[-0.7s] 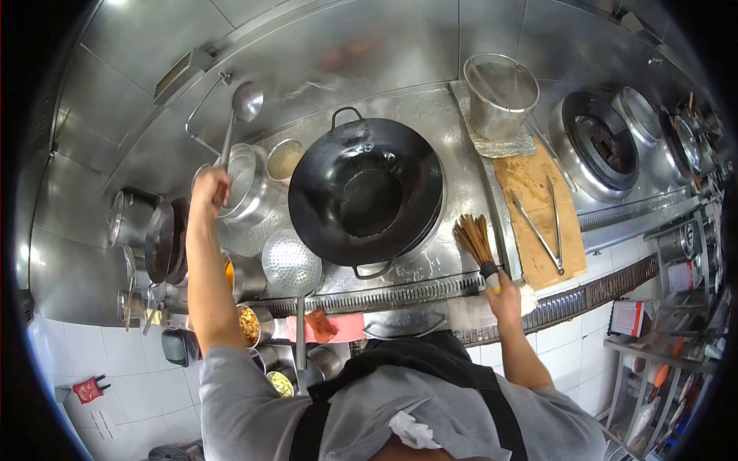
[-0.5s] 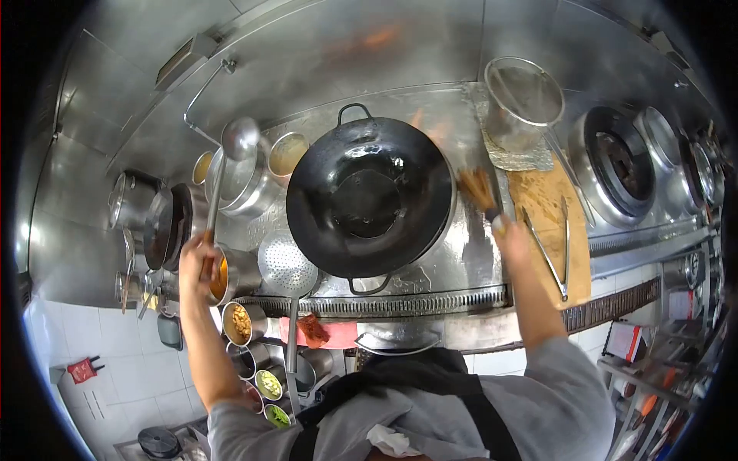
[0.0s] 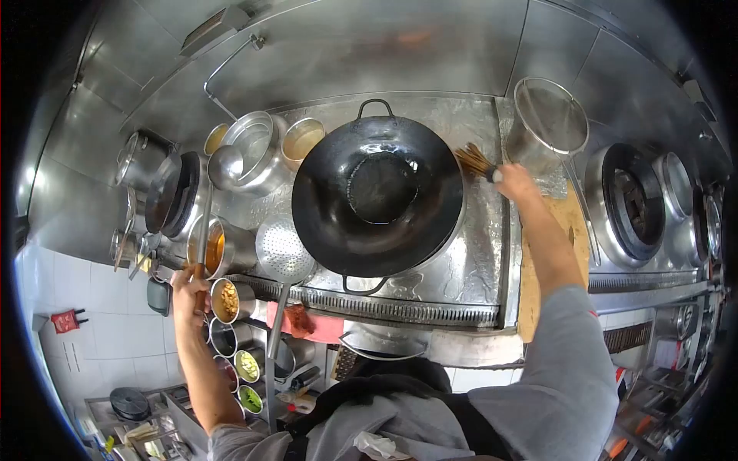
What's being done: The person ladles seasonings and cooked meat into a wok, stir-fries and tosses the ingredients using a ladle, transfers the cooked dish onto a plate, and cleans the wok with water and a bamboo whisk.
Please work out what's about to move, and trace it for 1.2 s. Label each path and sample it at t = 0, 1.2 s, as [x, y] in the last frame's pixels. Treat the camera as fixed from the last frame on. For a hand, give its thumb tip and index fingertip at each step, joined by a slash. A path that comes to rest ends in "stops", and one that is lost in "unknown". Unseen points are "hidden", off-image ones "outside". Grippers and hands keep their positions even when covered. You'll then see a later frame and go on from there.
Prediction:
long-handled steel ladle: [211, 196] [303, 123]
bamboo wok whisk: [480, 165] [494, 196]
left hand: [204, 281]/[201, 262] [268, 237]/[260, 197]
right hand: [500, 180]/[502, 174] [509, 216]/[514, 204]

